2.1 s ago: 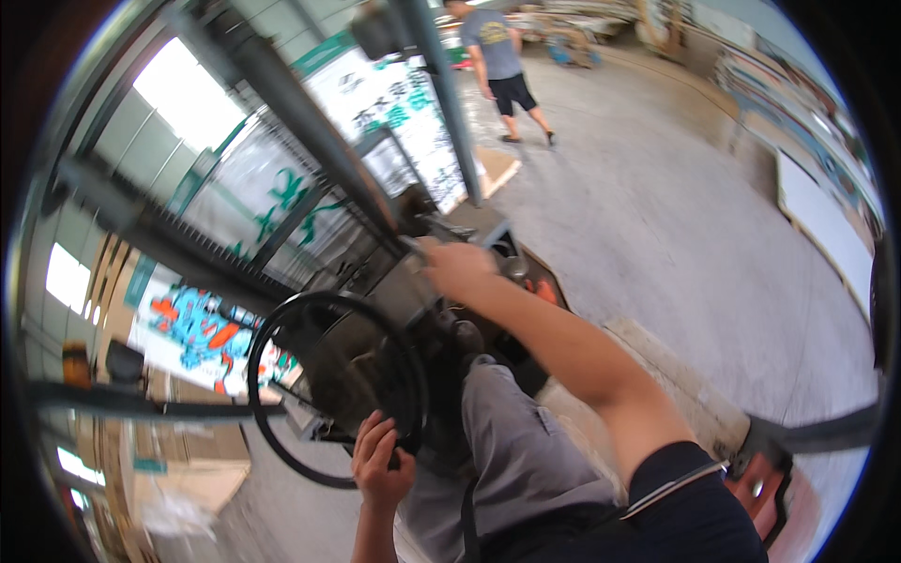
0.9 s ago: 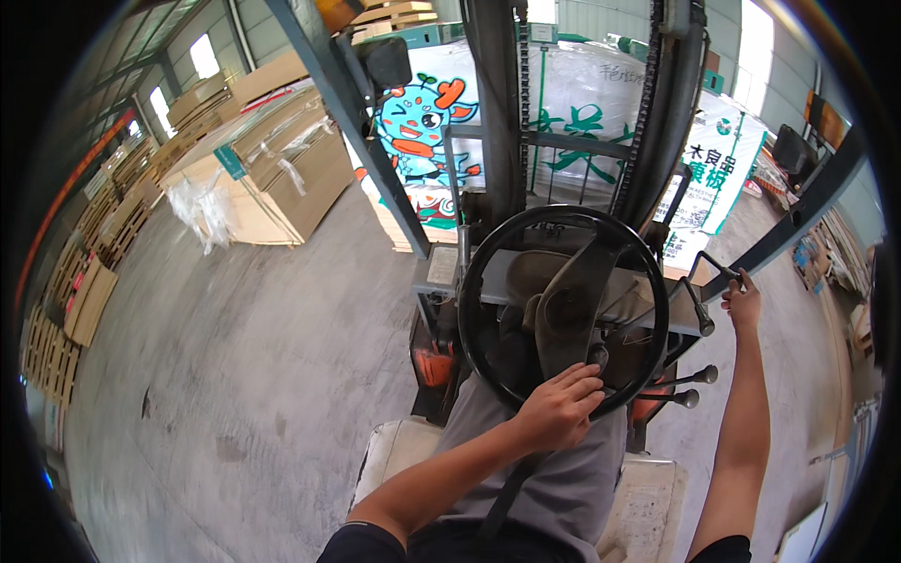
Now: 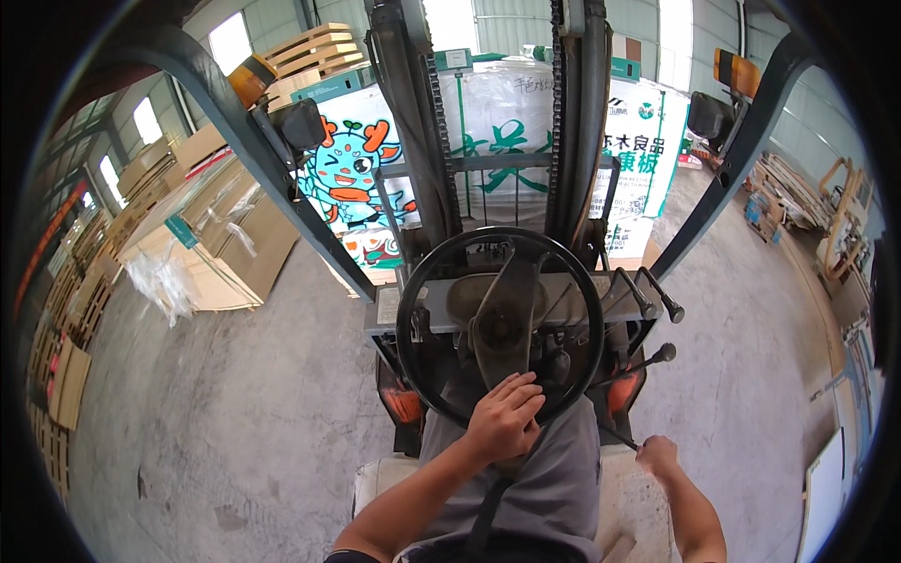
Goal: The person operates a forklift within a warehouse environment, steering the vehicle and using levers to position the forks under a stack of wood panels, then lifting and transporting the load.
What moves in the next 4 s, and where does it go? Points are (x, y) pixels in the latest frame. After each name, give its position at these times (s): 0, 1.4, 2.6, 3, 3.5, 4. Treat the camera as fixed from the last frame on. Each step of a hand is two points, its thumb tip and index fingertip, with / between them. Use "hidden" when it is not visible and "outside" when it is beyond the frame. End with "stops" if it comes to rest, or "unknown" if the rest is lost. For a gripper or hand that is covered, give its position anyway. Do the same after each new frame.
black forklift steering wheel: (500, 329) (517, 341) (591, 395) outside outside hidden
long bent tilt lever: (662, 296) (668, 250) (734, 276) (789, 462) hidden hidden
short bent lift lever: (635, 293) (635, 293) (635, 293) (635, 293) (635, 293) (715, 543)
straight gear lever with black knob: (631, 443) (644, 509) stops
left hand: (530, 414)/(541, 399) (554, 429)/(566, 411) (639, 277)/(630, 256) (641, 477)/(630, 442) outside unknown
right hand: (641, 450)/(648, 453) (674, 253)/(677, 248) (722, 278)/(721, 271) (766, 403)/(765, 386) (772, 553)/(776, 537) unknown

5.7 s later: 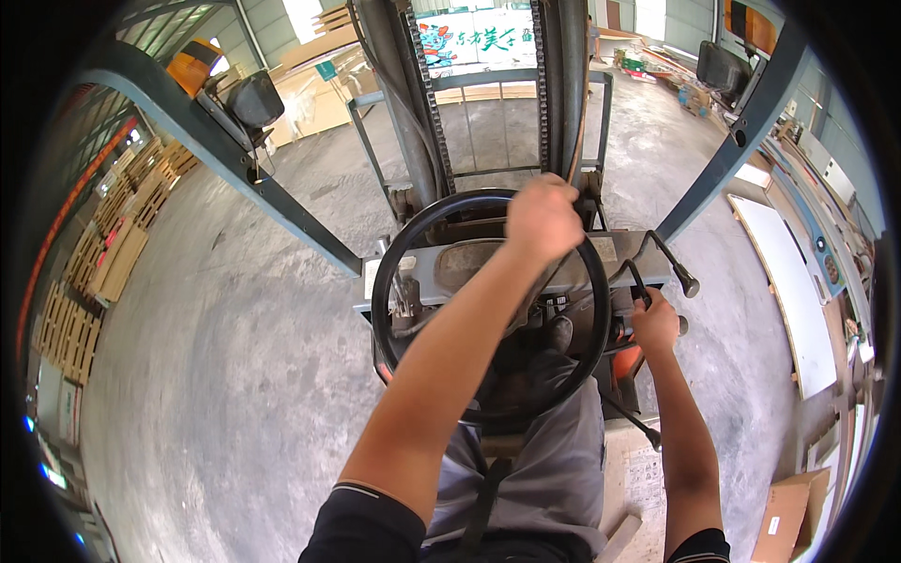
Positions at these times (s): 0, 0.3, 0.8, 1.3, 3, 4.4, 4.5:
black forklift steering wheel: (490, 307) (523, 425) outside outside outside (545, 491) (545, 486)
short bent lift lever: (638, 284) (671, 356) (700, 445) (722, 487) (743, 418) (691, 379) (691, 374)
left hand: (563, 211)/(569, 202) (653, 444)/(665, 436) outside outside outside (697, 455)/(700, 424) (697, 437)/(699, 404)
right hand: (639, 301)/(647, 290) (668, 377)/(678, 360) (697, 465)/(706, 447) (719, 503)/(728, 482) (732, 431)/(736, 403) (690, 371)/(689, 354) (688, 370)/(688, 352)

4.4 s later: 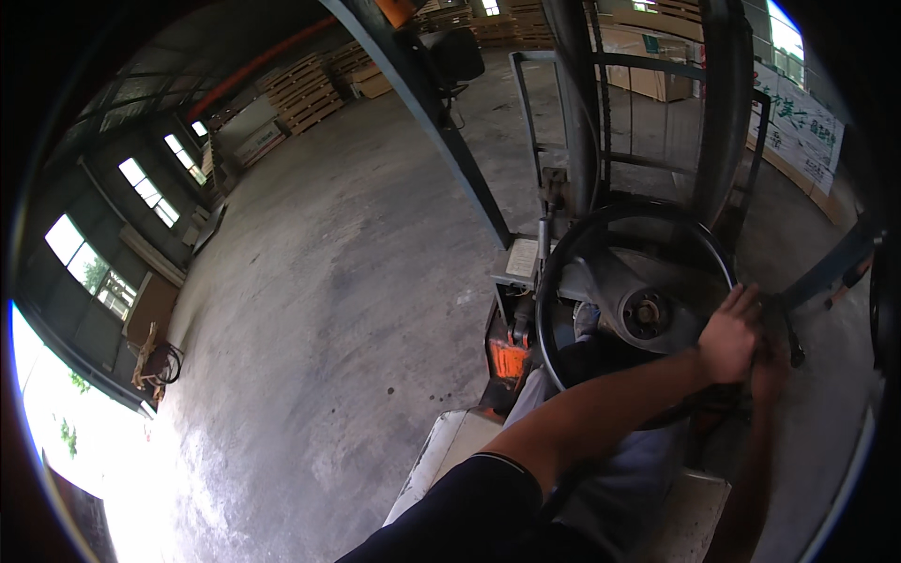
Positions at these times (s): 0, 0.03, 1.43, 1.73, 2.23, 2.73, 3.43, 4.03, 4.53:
black forklift steering wheel: (642, 312) (644, 310) (634, 238) (627, 234) (601, 223) (566, 202) (476, 206) (419, 190) (385, 183)
short bent lift lever: (764, 355) (766, 350) (703, 241) (686, 228) (641, 203) (586, 190) (504, 190) (451, 181) (418, 174)
left hand: (748, 354)/(757, 325) (752, 337)/(759, 307) (618, 180)/(611, 173) (613, 181)/(606, 176) (637, 195)/(635, 193) (547, 211)/(546, 205) (511, 205)/(510, 200) (434, 202)/(432, 197) (370, 188)/(369, 184)
right hand: (765, 344)/(770, 333) (765, 342)/(770, 332) (704, 238)/(703, 233) (686, 226)/(684, 222) (642, 202)/(639, 199) (587, 189)/(582, 187) (504, 190)/(502, 189) (451, 180)/(449, 179) (417, 174)/(417, 173)

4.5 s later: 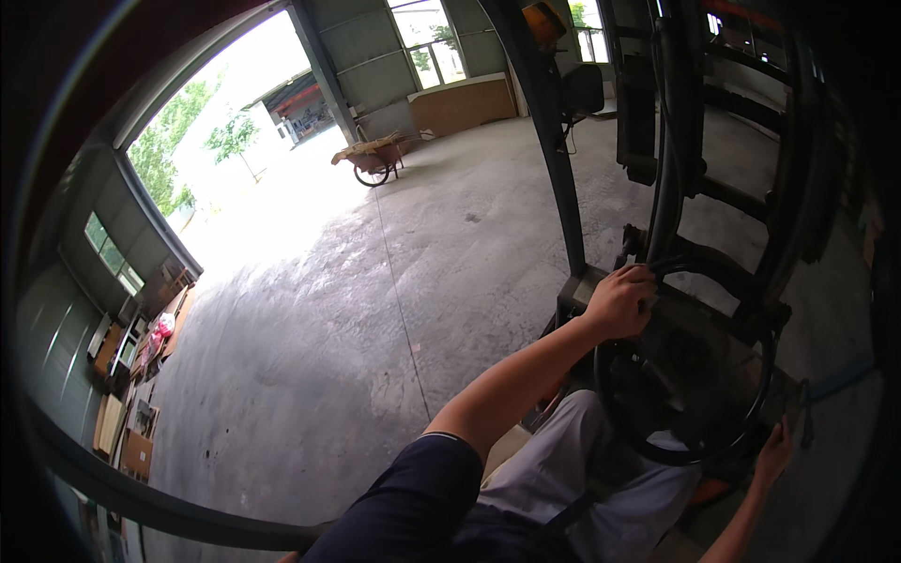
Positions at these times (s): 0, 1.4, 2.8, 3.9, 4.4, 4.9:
black forklift steering wheel: (686, 359) (695, 192) (662, 173) (667, 168) stops
short bent lift lever: (781, 425) (750, 237) (693, 212) (692, 207) stops
left hand: (643, 306)/(654, 292) (706, 162)/(710, 158) (681, 178)/(686, 177) (671, 149)/(675, 148) (652, 177)/(655, 176) (656, 154)/(659, 153)
right hand: (780, 425)/(787, 416) (748, 239)/(753, 238) (688, 214)/(696, 214) (687, 208)/(693, 208) (692, 208)/(698, 207) (693, 203)/(699, 202)

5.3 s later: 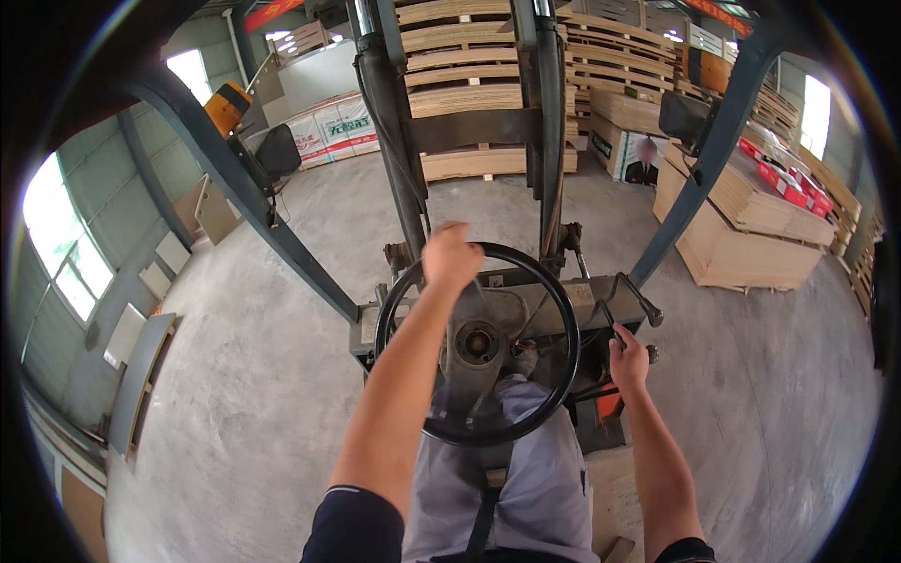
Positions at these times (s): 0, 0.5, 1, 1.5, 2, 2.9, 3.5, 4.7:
black forklift steering wheel: (477, 342) (471, 352) (471, 349) (471, 349) (472, 354) (473, 356) (465, 347) (408, 304)
short bent lift lever: (615, 328) (612, 333) (610, 332) (607, 332) (609, 336) (610, 341) (601, 331) (547, 312)
left hand: (471, 245)/(466, 226) (557, 417)/(572, 403) (441, 419)/(449, 408) (396, 313)/(399, 295) (466, 258)/(463, 240) (577, 359)/(589, 346) (523, 419)/(536, 410) (436, 371)/(442, 366)
right hand: (614, 341)/(617, 326) (613, 344)/(615, 330) (611, 348)/(614, 333) (608, 345)/(610, 332) (610, 351)/(613, 336) (611, 350)/(614, 336) (602, 344)/(606, 329) (546, 324)/(552, 311)

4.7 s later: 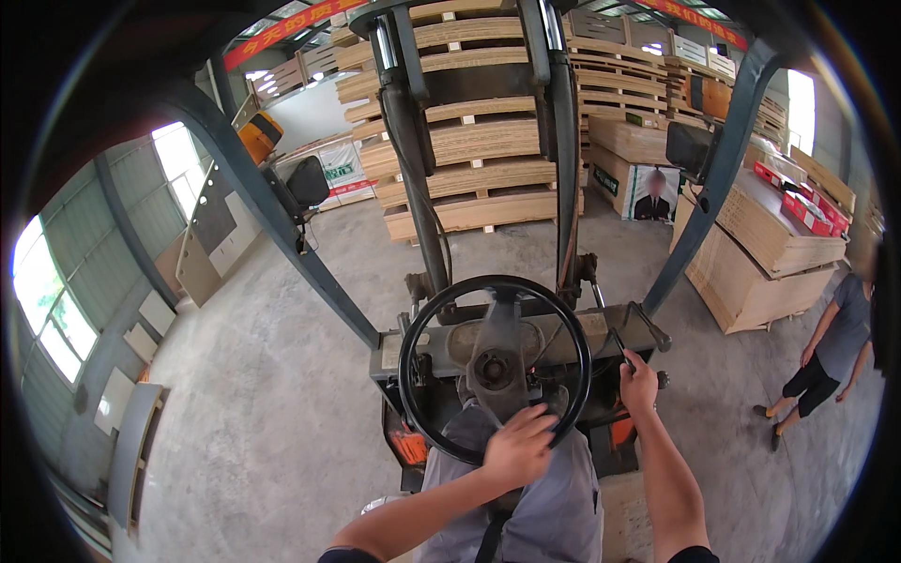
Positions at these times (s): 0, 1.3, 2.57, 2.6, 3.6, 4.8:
black forklift steering wheel: (494, 370) (463, 343) (472, 307) (473, 306) (481, 271) (483, 235)
short bent lift lever: (624, 353) (585, 274) (573, 248) (573, 248) (565, 221) (564, 212)
left hand: (543, 443)/(550, 436) (397, 322)/(398, 309) (458, 235)/(459, 230) (463, 234)/(463, 228) (552, 290)/(562, 283) (451, 254)/(455, 246)
right hand: (625, 366)/(627, 351) (591, 275)/(591, 273) (578, 253)/(579, 251) (578, 252)/(579, 250) (572, 221)/(571, 221) (570, 213)/(571, 211)

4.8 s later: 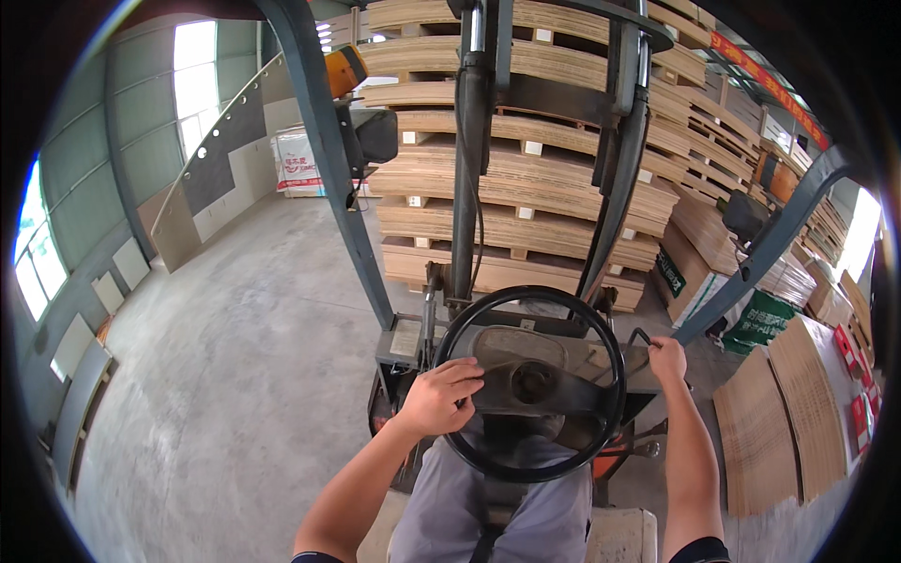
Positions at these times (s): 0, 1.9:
black forklift steering wheel: (529, 383) (539, 330)
left hand: (467, 395)/(477, 386) (516, 341)/(514, 332)
right hand: (653, 345)/(654, 339) (658, 336)/(661, 322)

